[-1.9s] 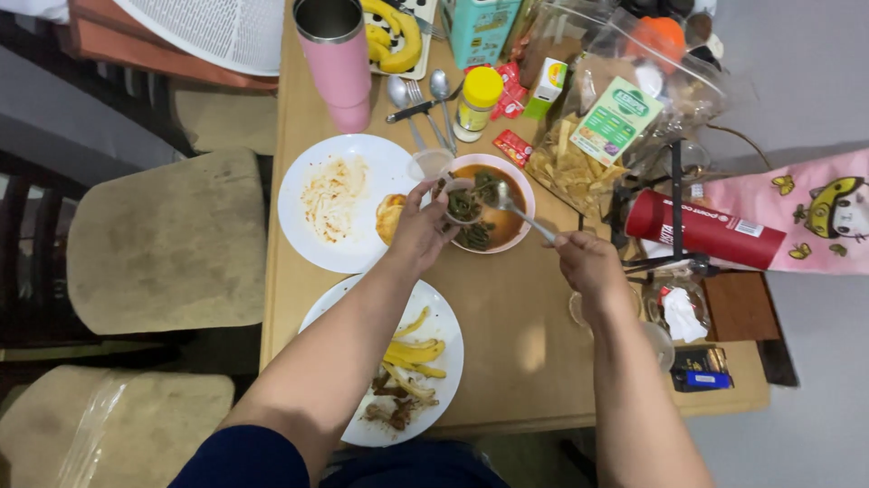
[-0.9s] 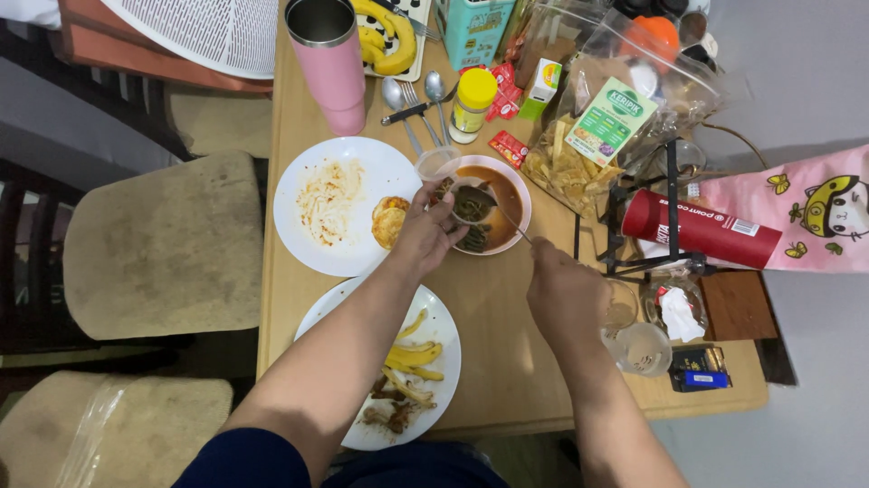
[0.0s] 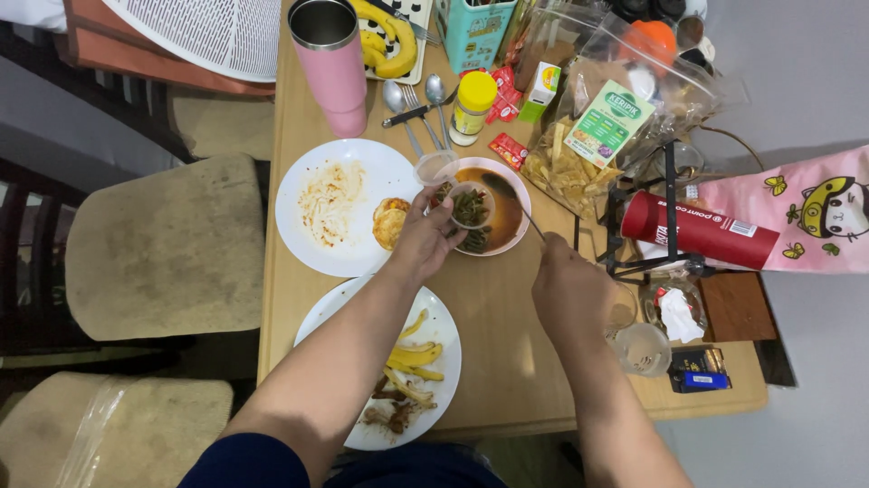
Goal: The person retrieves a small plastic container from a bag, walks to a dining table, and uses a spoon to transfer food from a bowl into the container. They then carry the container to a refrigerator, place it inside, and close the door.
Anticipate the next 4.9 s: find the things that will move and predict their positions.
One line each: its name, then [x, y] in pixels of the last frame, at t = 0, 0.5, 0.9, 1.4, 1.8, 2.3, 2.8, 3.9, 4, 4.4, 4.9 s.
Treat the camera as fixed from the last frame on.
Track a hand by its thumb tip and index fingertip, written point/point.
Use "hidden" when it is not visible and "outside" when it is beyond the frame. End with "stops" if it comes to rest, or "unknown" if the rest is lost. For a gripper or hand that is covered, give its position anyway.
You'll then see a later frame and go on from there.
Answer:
small clear plastic container with hinged lid: [470, 206] [465, 209] [448, 208] [406, 217] [406, 221] [435, 211] [466, 210] [442, 206] [430, 208] [402, 219] [418, 215]
metal spoon: [520, 207] [509, 220] [533, 211] [514, 241] [486, 231] [518, 218] [510, 211] [529, 217] [525, 228] [473, 230] [502, 231]
left hand: [452, 199]/[440, 184] [448, 202]/[437, 187] [428, 201]/[417, 186] [385, 210]/[374, 196] [385, 215]/[376, 202] [413, 206]/[403, 192] [450, 201]/[439, 189] [420, 200]/[410, 187] [408, 203]/[399, 190] [380, 215]/[370, 201] [395, 211]/[386, 197]
right hand: [550, 249]/[556, 247] [552, 266]/[543, 251] [565, 247]/[569, 250] [544, 244]/[545, 241] [512, 242]/[513, 249] [554, 233]/[548, 241] [540, 241]/[541, 247] [554, 244]/[554, 250] [548, 249]/[548, 254] [494, 247]/[492, 248] [533, 252]/[525, 258]

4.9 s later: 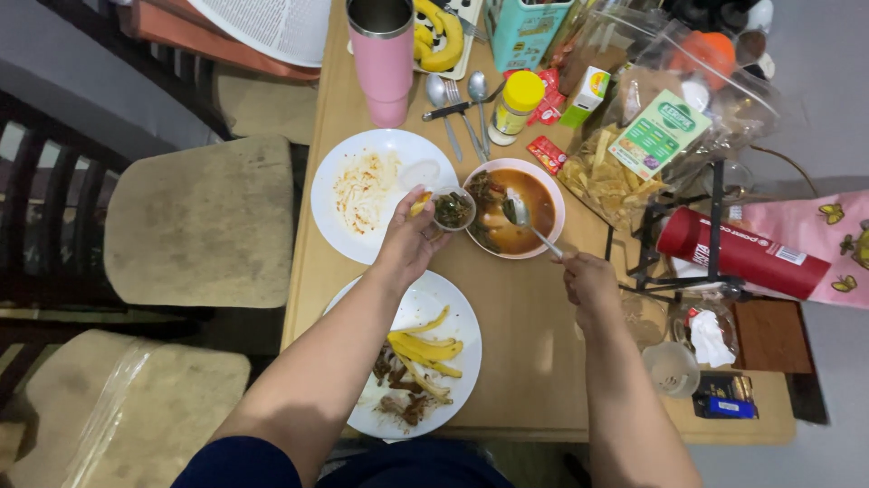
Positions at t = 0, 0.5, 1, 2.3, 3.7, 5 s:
small clear plastic container with hinged lid: [452, 209] [500, 211] [498, 213] [497, 217] [487, 216] [482, 215]
left hand: [431, 202]/[422, 188] [483, 201]/[475, 188] [480, 203]/[474, 190] [481, 202]/[475, 188] [470, 203]/[465, 188] [464, 204]/[458, 190]
right hand: [565, 257]/[555, 261] [578, 260]/[571, 258] [586, 255]/[581, 250] [587, 244]/[579, 242] [581, 261]/[578, 257] [585, 259]/[575, 261]

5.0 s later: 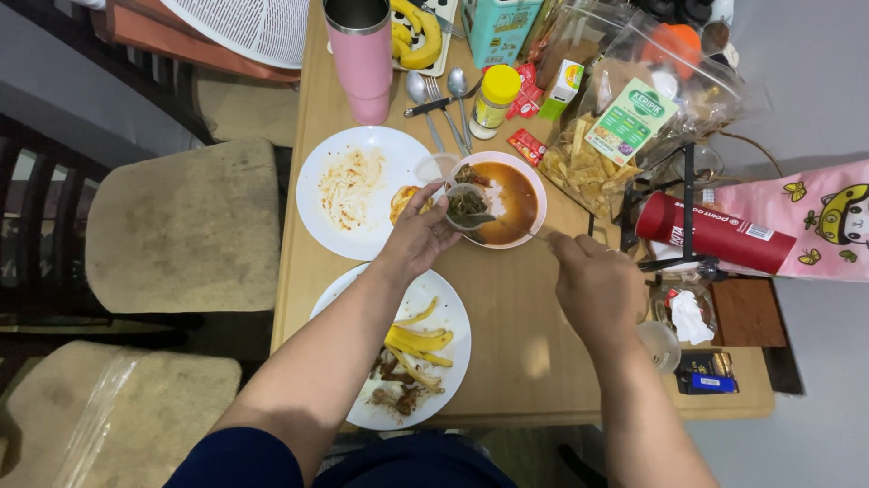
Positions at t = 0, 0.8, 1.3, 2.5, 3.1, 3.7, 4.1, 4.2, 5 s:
small clear plastic container with hinged lid: [466, 207] [463, 208] [439, 207] [413, 208] [461, 209] [476, 212] [460, 212] [452, 212] [419, 212]
metal spoon: [506, 224] [523, 210] [539, 200] [499, 213] [530, 212] [529, 216] [545, 213] [541, 218] [499, 220]
left hand: [447, 196]/[441, 184] [444, 198]/[439, 184] [419, 197]/[412, 183] [391, 202]/[384, 189] [440, 199]/[432, 183] [458, 200]/[450, 185] [437, 202]/[429, 186] [430, 203]/[422, 185] [397, 205]/[389, 190]
right hand: [566, 244]/[556, 246] [572, 240]/[564, 236] [566, 222]/[563, 226] [527, 221]/[520, 231] [568, 231]/[555, 234] [568, 254]/[566, 250] [578, 244]/[575, 248] [575, 243]/[573, 248] [526, 240]/[525, 243]

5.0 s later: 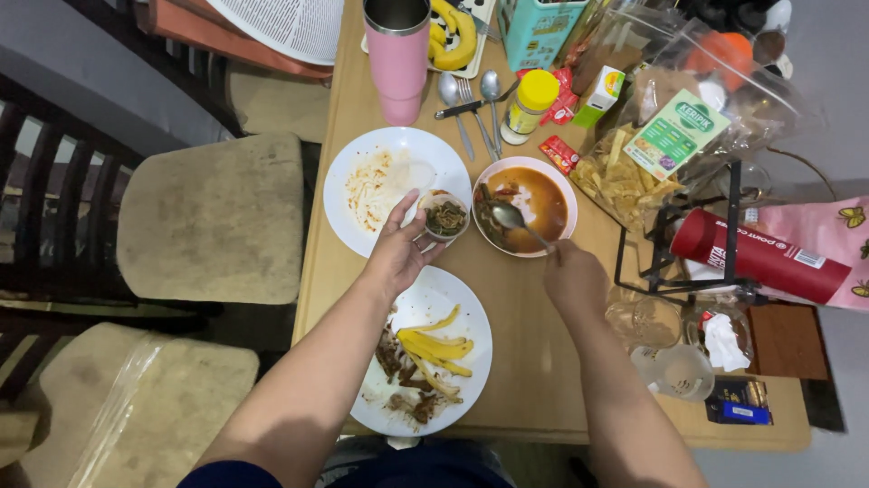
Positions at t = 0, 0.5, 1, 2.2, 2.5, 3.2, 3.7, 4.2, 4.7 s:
small clear plastic container with hinged lid: [445, 217] [451, 220] [446, 217] [513, 219] [512, 217] [510, 218] [487, 215] [469, 210] [487, 210]
metal spoon: [527, 229] [537, 234] [523, 237] [563, 217] [565, 213] [571, 214] [573, 218] [547, 194] [546, 217]
left hand: [424, 209]/[416, 192] [430, 212]/[423, 194] [426, 209]/[417, 192] [497, 205]/[491, 189] [496, 206]/[490, 187] [491, 207]/[485, 189] [465, 206]/[459, 185] [447, 204]/[440, 182] [467, 202]/[458, 181]
right hand: [554, 251]/[552, 254] [563, 251]/[561, 254] [547, 246]/[545, 256] [607, 245]/[603, 245] [607, 249]/[604, 245] [619, 247]/[609, 243] [612, 250]/[602, 252] [583, 226]/[575, 228] [579, 258]/[577, 253]

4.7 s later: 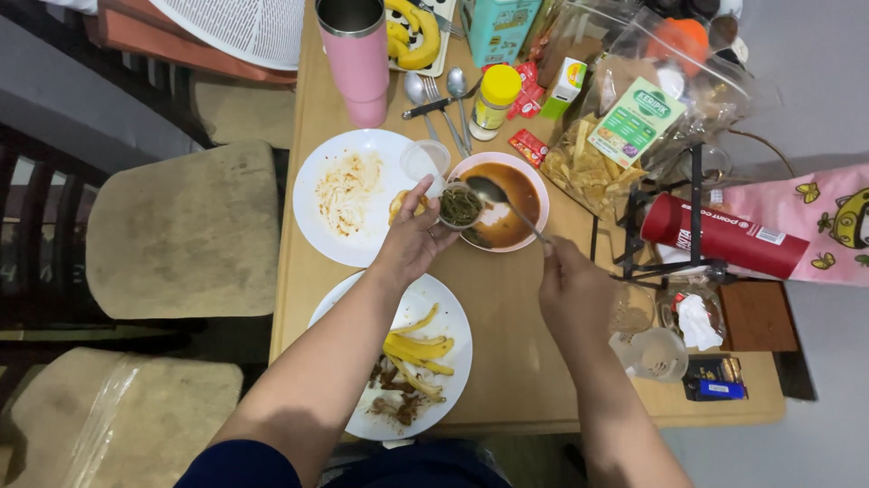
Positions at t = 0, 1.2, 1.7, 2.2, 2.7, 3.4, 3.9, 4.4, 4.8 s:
small clear plastic container with hinged lid: [459, 206] [416, 216] [415, 216] [420, 215] [434, 217] [428, 217] [449, 211] [480, 209] [477, 204]
metal spoon: [515, 210] [498, 209] [486, 220] [480, 227] [535, 246] [493, 234] [527, 222] [536, 219] [536, 208]
left hand: [438, 199]/[429, 179] [394, 213]/[386, 194] [391, 212]/[384, 193] [397, 210]/[389, 190] [411, 212]/[403, 192] [406, 212]/[398, 191] [426, 206]/[418, 186] [464, 200]/[453, 182] [459, 194]/[452, 176]
right hand: [548, 248]/[547, 243] [534, 227]/[529, 224] [513, 243]/[509, 243] [503, 249]/[501, 252] [570, 258]/[567, 259] [517, 246]/[516, 248] [562, 244]/[557, 252] [575, 242]/[569, 246] [577, 234]/[571, 236]

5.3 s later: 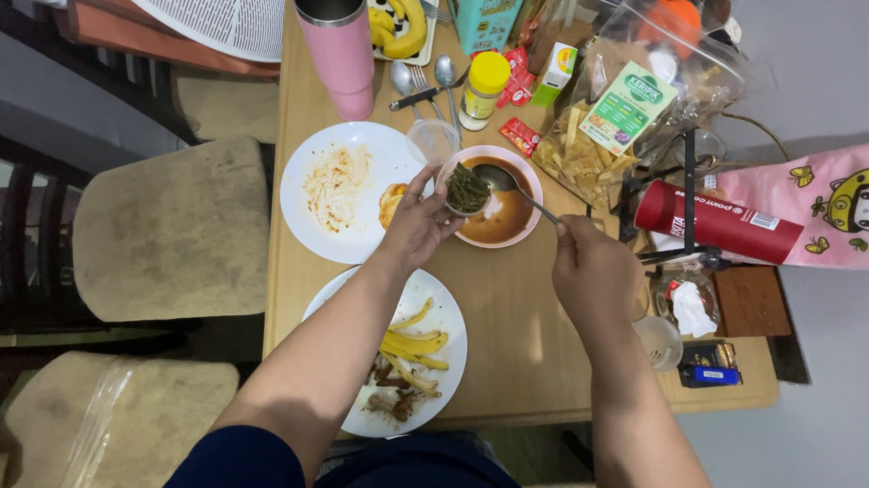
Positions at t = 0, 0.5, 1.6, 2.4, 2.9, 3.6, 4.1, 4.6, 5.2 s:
small clear plastic container with hinged lid: [466, 194] [465, 195] [451, 198] [399, 200] [405, 200] [450, 198] [467, 199] [473, 199] [476, 197]
metal spoon: [525, 195] [522, 191] [539, 185] [493, 208] [483, 235] [526, 206] [516, 210] [515, 217] [520, 202]
left hand: [445, 184]/[438, 164] [444, 187]/[437, 166] [429, 192]/[421, 169] [375, 199]/[366, 178] [383, 195]/[373, 174] [428, 190]/[417, 169] [450, 193]/[438, 173] [453, 196]/[443, 176] [455, 191]/[448, 169]
right hand: [568, 224]/[561, 224] [566, 223]/[561, 215] [574, 220]/[566, 217] [523, 218]/[519, 218] [515, 250]/[509, 257] [561, 230]/[551, 234] [552, 236]/[543, 238] [546, 250]/[544, 252] [558, 252]/[556, 239]

